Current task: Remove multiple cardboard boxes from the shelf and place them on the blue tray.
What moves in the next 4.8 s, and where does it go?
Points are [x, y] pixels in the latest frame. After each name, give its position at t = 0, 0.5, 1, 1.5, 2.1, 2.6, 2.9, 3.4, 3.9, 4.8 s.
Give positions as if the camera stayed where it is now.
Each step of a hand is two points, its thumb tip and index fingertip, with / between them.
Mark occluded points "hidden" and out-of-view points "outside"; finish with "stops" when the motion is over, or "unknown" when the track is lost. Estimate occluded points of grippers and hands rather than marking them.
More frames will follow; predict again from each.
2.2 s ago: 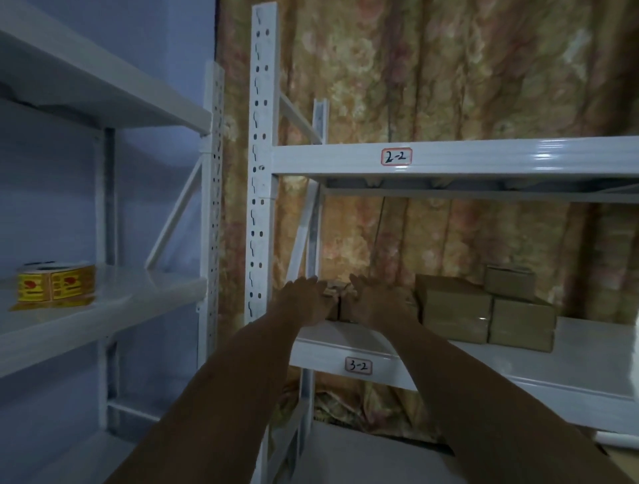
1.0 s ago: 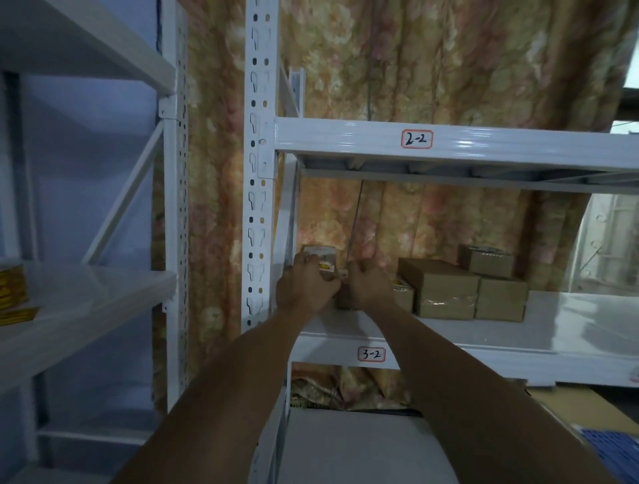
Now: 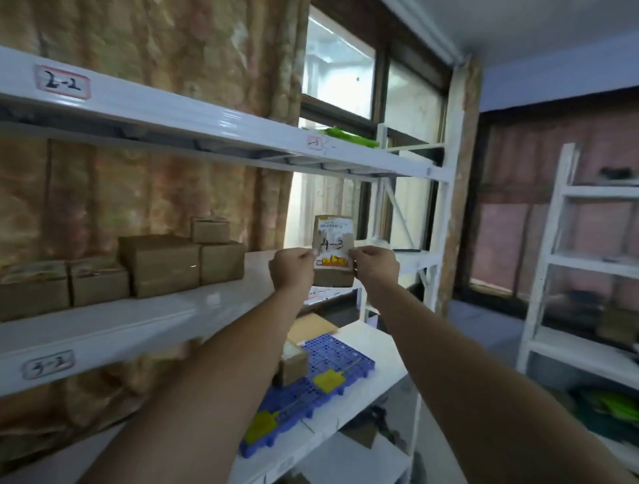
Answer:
small cardboard box labeled 4-3: [333, 250] [431, 278] [479, 295] [441, 297] [347, 319] [322, 338] [315, 342] [310, 342] [310, 340] [337, 328]
left hand: [315, 251]/[314, 256] [418, 275]/[414, 281] [468, 290]/[465, 295] [434, 291]/[428, 295] [338, 317]/[338, 323] [314, 342]/[315, 348] [310, 358]/[303, 345] [308, 357]/[299, 345] [306, 355]/[298, 350] [265, 369]/[232, 372]
right hand: [352, 249]/[348, 255] [451, 279]/[447, 280] [495, 295]/[491, 298] [451, 293]/[453, 298] [354, 314]/[354, 320] [324, 342]/[323, 346] [318, 348]/[316, 350] [314, 349]/[311, 350] [314, 347]/[312, 351] [276, 373]/[254, 363]

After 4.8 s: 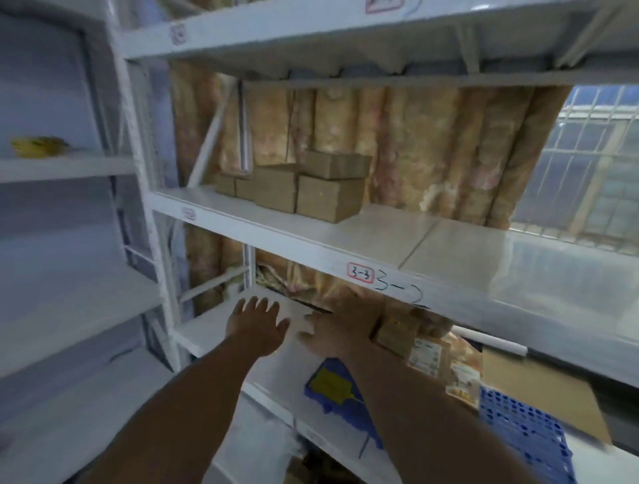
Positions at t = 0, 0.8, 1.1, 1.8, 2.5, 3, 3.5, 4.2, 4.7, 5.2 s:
small cardboard box labeled 2-3: [229, 183] [229, 183] [229, 183] [229, 183] [221, 176] [201, 180] [197, 174] [258, 175] hidden hidden
left hand: [287, 314]/[277, 296] [33, 223]/[26, 206] [119, 193]/[119, 177] [226, 177]/[232, 169] [218, 174]/[224, 173] [201, 168]/[206, 170] [193, 171]/[198, 173] [261, 179]/[254, 174] outside unknown
right hand: [298, 329]/[309, 311] [83, 204]/[109, 189] [142, 176]/[164, 169] [235, 170]/[252, 171] [218, 182]/[235, 179] [200, 172]/[216, 176] [201, 163]/[227, 164] [272, 183]/[282, 183] unknown

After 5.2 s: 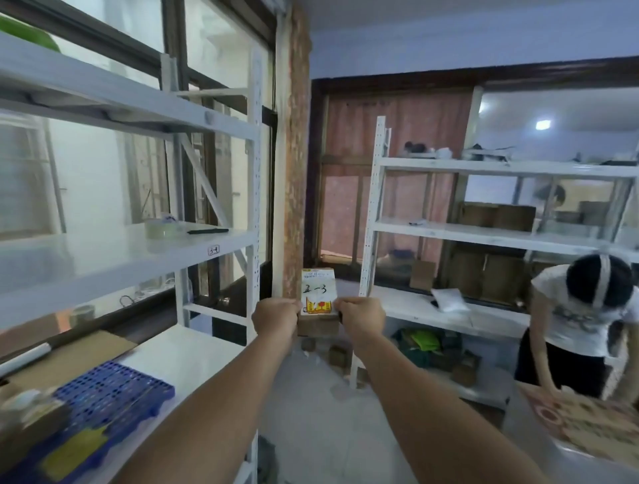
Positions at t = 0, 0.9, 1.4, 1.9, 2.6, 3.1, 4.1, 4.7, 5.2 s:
small cardboard box labeled 2-3: [318, 301] [149, 341] [95, 372] [82, 383] [72, 385] [77, 380] hidden hidden hidden
left hand: [300, 302]/[297, 305] [132, 346]/[134, 351] [96, 374]/[89, 379] [98, 390]/[81, 374] [92, 381]/[74, 376] [92, 379]/[79, 379] unknown
right hand: [337, 302]/[335, 303] [165, 334]/[163, 338] [112, 365]/[110, 367] [102, 376]/[98, 379] [94, 379]/[88, 383] [106, 367]/[102, 377] unknown

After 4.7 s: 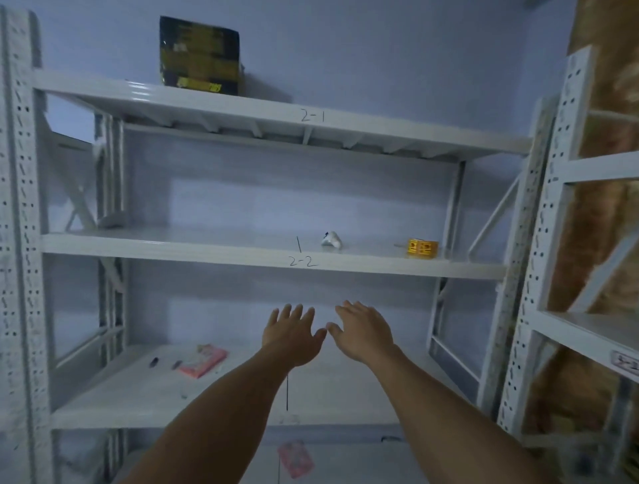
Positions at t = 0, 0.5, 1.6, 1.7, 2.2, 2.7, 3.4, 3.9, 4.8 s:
left hand: [325, 324]/[311, 302] [407, 287]/[400, 273] outside outside outside outside unknown
right hand: [329, 319]/[338, 302] [408, 278]/[415, 270] outside outside outside outside unknown

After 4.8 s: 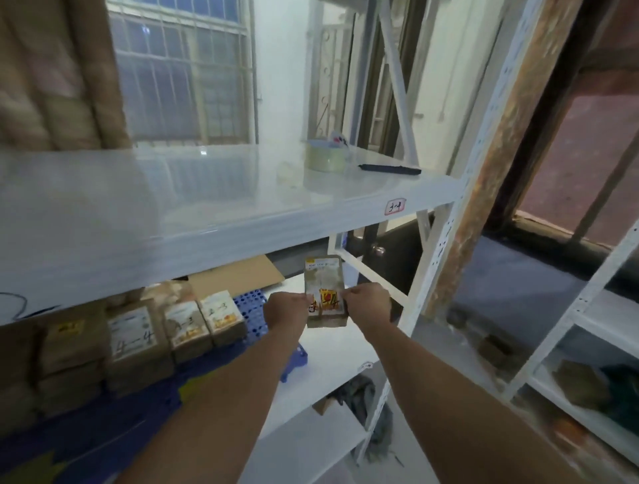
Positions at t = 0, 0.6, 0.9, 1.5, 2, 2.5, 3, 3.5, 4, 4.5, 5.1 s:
small cardboard box with white label and yellow-red sticker: [324, 290] [266, 301] [263, 305] [257, 304] stops
left hand: [311, 294]/[303, 304] [254, 302]/[249, 306] [249, 305]/[248, 307] [252, 310]/[251, 313] [234, 316]/[218, 315] [238, 321]/[223, 316] [204, 324]/[184, 326] outside unknown
right hand: [345, 291]/[345, 300] [280, 293]/[279, 302] [276, 301]/[275, 307] [267, 302]/[270, 306] [265, 296]/[270, 301] [267, 305]/[274, 305] [231, 315]/[229, 304] outside unknown

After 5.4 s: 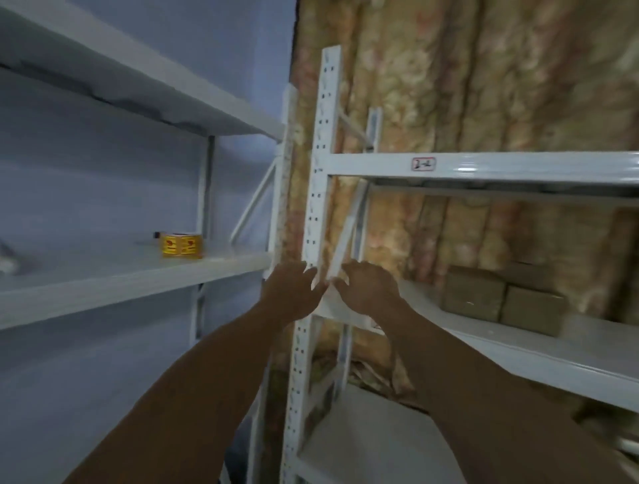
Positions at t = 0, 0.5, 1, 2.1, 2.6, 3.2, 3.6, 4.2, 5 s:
larger plain cardboard box marked 3-2: [473, 292] [473, 292] [473, 292] [428, 289] [495, 284] outside hidden outside outside
left hand: [326, 280]/[312, 272] [447, 283]/[441, 272] [463, 281]/[453, 273] [423, 265]/[407, 279] [477, 276]/[466, 285] outside unknown
right hand: [335, 277]/[344, 266] [486, 289]/[498, 295] [504, 296]/[517, 297] [451, 268]/[450, 290] [527, 285]/[530, 295] outside unknown

